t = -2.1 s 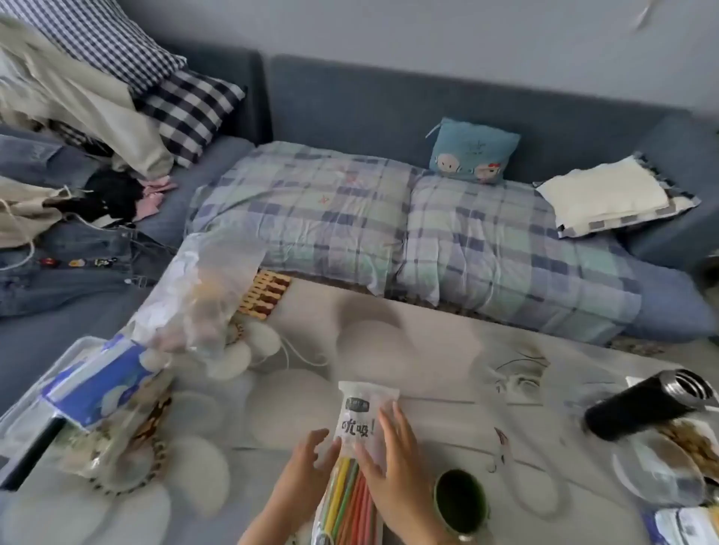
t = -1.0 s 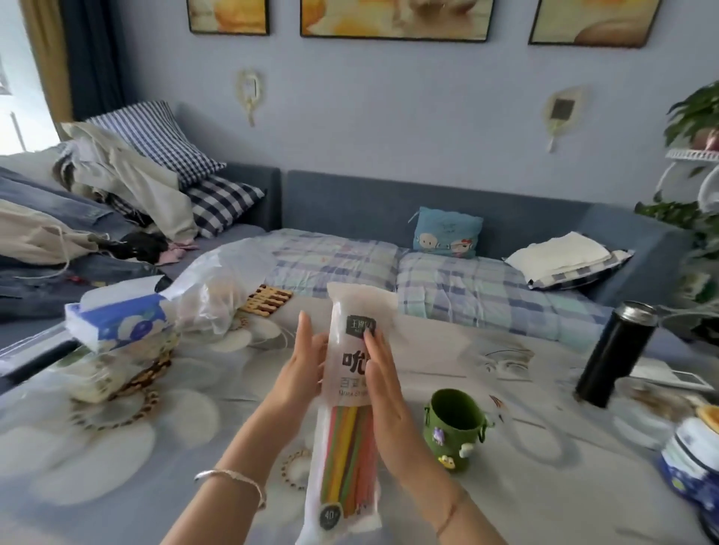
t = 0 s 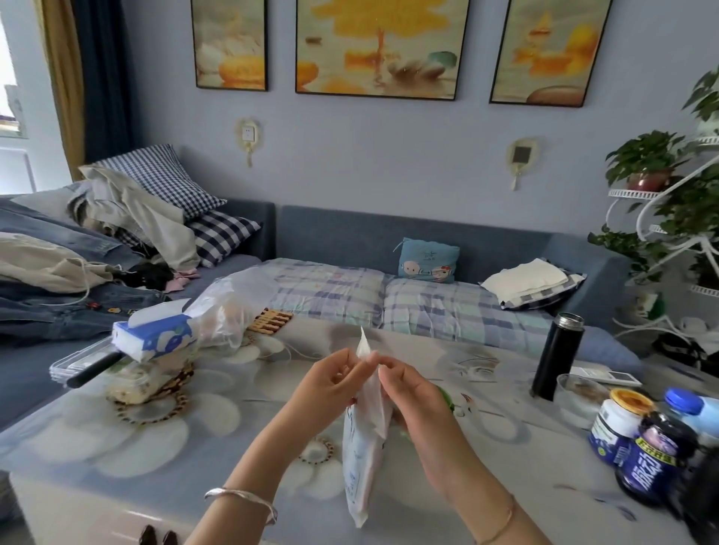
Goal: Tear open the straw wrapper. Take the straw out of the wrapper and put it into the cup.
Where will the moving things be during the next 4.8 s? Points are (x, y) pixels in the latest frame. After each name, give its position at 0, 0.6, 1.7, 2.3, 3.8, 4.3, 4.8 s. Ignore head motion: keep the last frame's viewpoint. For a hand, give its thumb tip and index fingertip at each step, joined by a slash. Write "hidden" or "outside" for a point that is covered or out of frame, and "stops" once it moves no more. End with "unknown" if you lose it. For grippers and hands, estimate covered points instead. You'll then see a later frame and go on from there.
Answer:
plastic straw packet: (364, 433) (357, 440) (340, 390) (317, 363) (310, 389) (318, 403) (324, 407)
left hand: (381, 356)/(365, 378) (370, 370)/(356, 396) (320, 342)/(317, 366) (330, 325)/(379, 344) (358, 371)/(364, 371) (366, 382)/(371, 380) (369, 384)/(374, 384)
right hand: (380, 373)/(361, 362) (369, 384)/(353, 385) (381, 317)/(376, 331) (356, 347)/(357, 345) (407, 375)/(406, 383) (425, 369)/(412, 379) (444, 367)/(422, 371)

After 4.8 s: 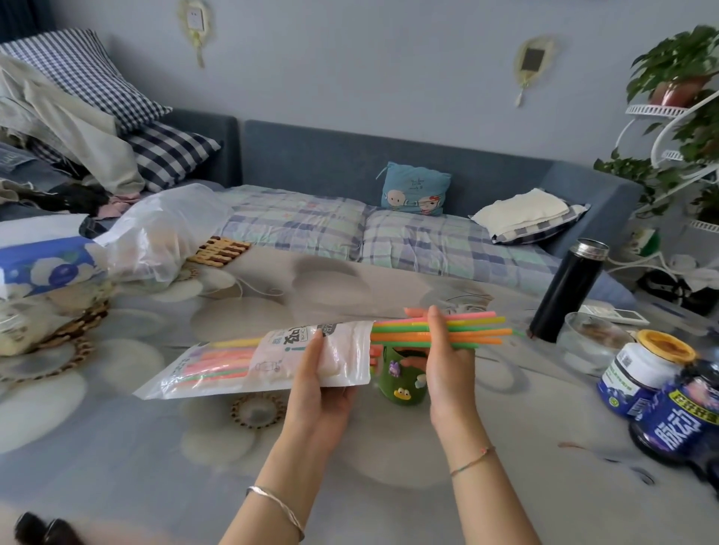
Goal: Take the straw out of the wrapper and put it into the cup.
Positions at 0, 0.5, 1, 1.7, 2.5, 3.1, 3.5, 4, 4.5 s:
plastic straw packet: (264, 362) (266, 356) (236, 348) (239, 343) (249, 347) (235, 359) (250, 360) (252, 359) (243, 355)
bunch of green, orange and pink straws: (416, 330) (457, 345) (560, 322) (467, 309) (466, 303) stops
bunch of orange and pink straws: hidden hidden hidden hidden hidden (393, 344) (414, 346) (476, 328) (499, 304)
left hand: (328, 330)/(337, 329) (343, 337)/(346, 329) (317, 324)/(327, 326) (315, 322)/(325, 323) (342, 330)/(343, 321) (318, 333)/(320, 327) (325, 337)/(331, 332) (328, 335)/(328, 334) (319, 330)/(325, 333)
right hand: (436, 306)/(404, 313) (415, 315)/(398, 326) (533, 293)/(508, 315) (431, 327)/(456, 327) (396, 334)/(396, 342) (412, 327)/(413, 343) (411, 323)/(401, 341) (440, 313)/(426, 330) (464, 307)/(457, 335)

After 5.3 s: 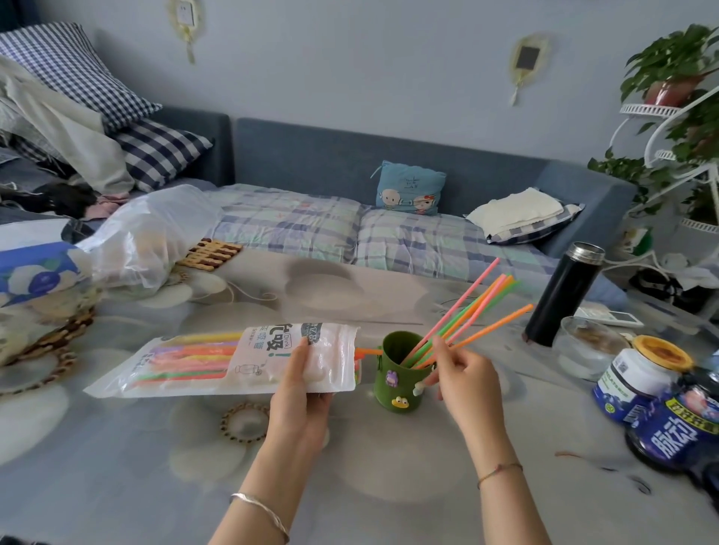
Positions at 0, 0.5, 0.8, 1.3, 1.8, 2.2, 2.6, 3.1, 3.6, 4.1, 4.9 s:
plastic straw packet: (230, 361) (236, 353) (234, 346) (244, 302) (253, 361) (257, 373) (248, 375) (248, 380) (263, 371) stops
bunch of orange and pink straws: (463, 331) (476, 360) (476, 360) (476, 360) (476, 360) (476, 360) hidden hidden hidden hidden hidden
bunch of green, blue and red straws: hidden hidden hidden hidden (376, 356) (400, 352) (450, 341) (559, 341) (472, 294) (443, 308) (450, 311)
left hand: (309, 339)/(310, 336) (330, 340)/(340, 333) (289, 325)/(310, 315) (341, 340)/(325, 326) (306, 340)/(314, 332) (307, 345)/(320, 343) (297, 344)/(306, 341) (302, 348)/(307, 344) (312, 341)/(320, 339) stops
right hand: (436, 334)/(431, 370) (367, 356)/(361, 357) (346, 365)/(356, 367) (390, 351)/(370, 342) (383, 340)/(380, 350) (385, 335)/(380, 354) (431, 323)/(432, 359) (521, 317)/(494, 332) (434, 305)/(442, 331) (426, 309)/(449, 308) (468, 303)/(456, 310)

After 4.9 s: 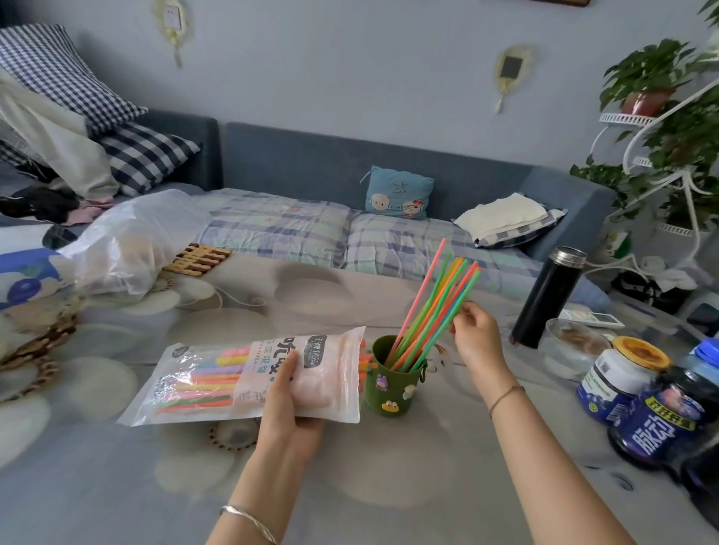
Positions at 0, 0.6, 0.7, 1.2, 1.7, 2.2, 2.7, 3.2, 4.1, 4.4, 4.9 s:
plastic straw packet: (249, 379) (255, 379) (259, 379) (248, 358) (260, 380) (236, 383) (248, 379) (245, 379) (240, 379) (243, 374) (256, 305)
bunch of thick pink and thin orange straws: hidden hidden hidden hidden (413, 369) (527, 319) (437, 320) (432, 318) (426, 311) (436, 321) (436, 321)
left hand: (304, 347)/(309, 343) (313, 351)/(318, 349) (315, 351)/(319, 349) (317, 346)/(315, 342) (315, 353)/(328, 351) (291, 349)/(300, 345) (305, 349)/(309, 347) (303, 350)/(307, 349) (298, 347)/(305, 344) (302, 345)/(304, 342) (351, 347)/(332, 337)
right hand: (456, 307)/(444, 314) (457, 364)/(450, 353) (433, 366)/(430, 365) (387, 356)/(385, 367) (396, 351)/(384, 364) (553, 298)/(540, 318) (425, 312)/(425, 321) (380, 352)/(431, 316) (393, 310)/(406, 305) (421, 315)/(451, 310) (409, 362)/(378, 348)

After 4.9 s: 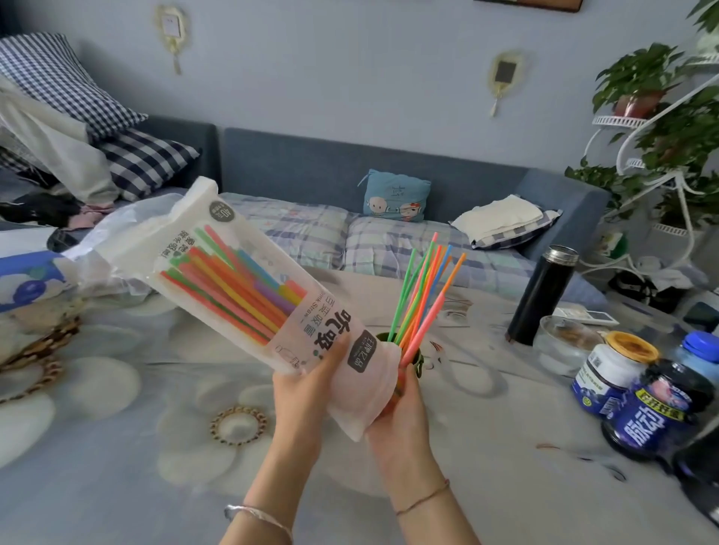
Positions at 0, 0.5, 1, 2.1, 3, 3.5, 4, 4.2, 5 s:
plastic straw packet: (256, 301) (248, 360) (250, 371) (240, 370) (232, 374) (237, 376) (240, 376) (234, 374) (226, 380)
bunch of purple, yellow and pink straws: hidden (384, 358) (417, 353) (415, 325) (405, 340) stops
bunch of orange, yellow and blue straws: hidden hidden hidden hidden (373, 356) (397, 355) (434, 352) (442, 350) (503, 277)
left hand: (348, 341)/(329, 332) (301, 340)/(312, 338) (305, 346)/(309, 342) (298, 343)/(298, 341) (287, 342)/(297, 342) (295, 346)/(301, 343) (299, 348)/(303, 344) (297, 350)/(297, 344) (290, 352)/(291, 348)
right hand: (405, 356)/(374, 344) (398, 338)/(396, 348) (415, 328)/(402, 339) (411, 303)/(430, 300) (408, 333)/(404, 345) (430, 328)/(425, 341) (422, 332)/(417, 350) (430, 328)/(417, 343) (468, 269)/(447, 295)

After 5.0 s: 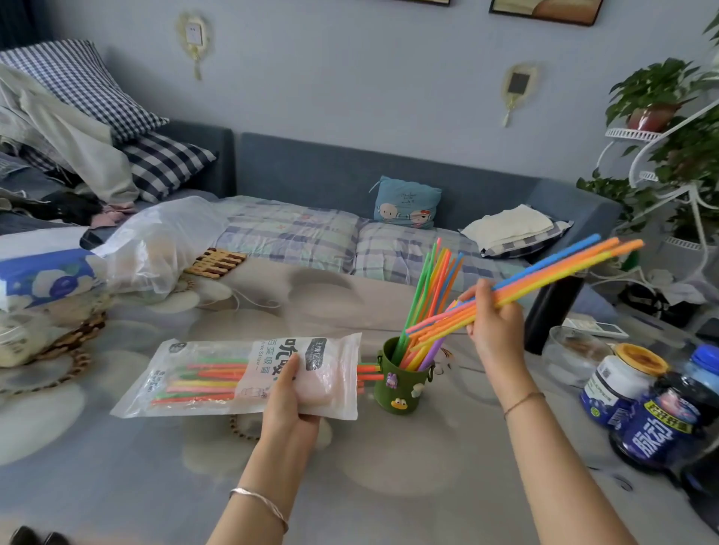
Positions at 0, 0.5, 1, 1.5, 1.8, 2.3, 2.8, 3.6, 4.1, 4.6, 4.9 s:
bunch of orange, yellow and blue straws: (517, 287) (431, 305) (430, 303) (430, 303) (430, 303) (430, 303) (430, 303) (430, 303) hidden hidden hidden
bunch of red, yellow and green straws: hidden hidden hidden (378, 369) (383, 359) (424, 368) (456, 360) (520, 291) (441, 305) (431, 307) (428, 309)
left hand: (308, 352)/(309, 348) (306, 347)/(309, 346) (308, 347)/(308, 343) (312, 350)/(311, 349) (302, 349)/(304, 346) (312, 352)/(313, 351) (307, 354)/(311, 352) (302, 358)/(297, 360) (306, 356)/(302, 354) stops
right hand: (482, 277)/(461, 302) (407, 300)/(422, 311) (444, 283)/(459, 284) (362, 359)/(365, 362) (429, 338)/(431, 346) (450, 340)/(432, 358) (456, 329)/(434, 349) (479, 277)/(461, 303) (421, 282)/(427, 301) (422, 286)/(447, 275) (442, 292)/(447, 293)

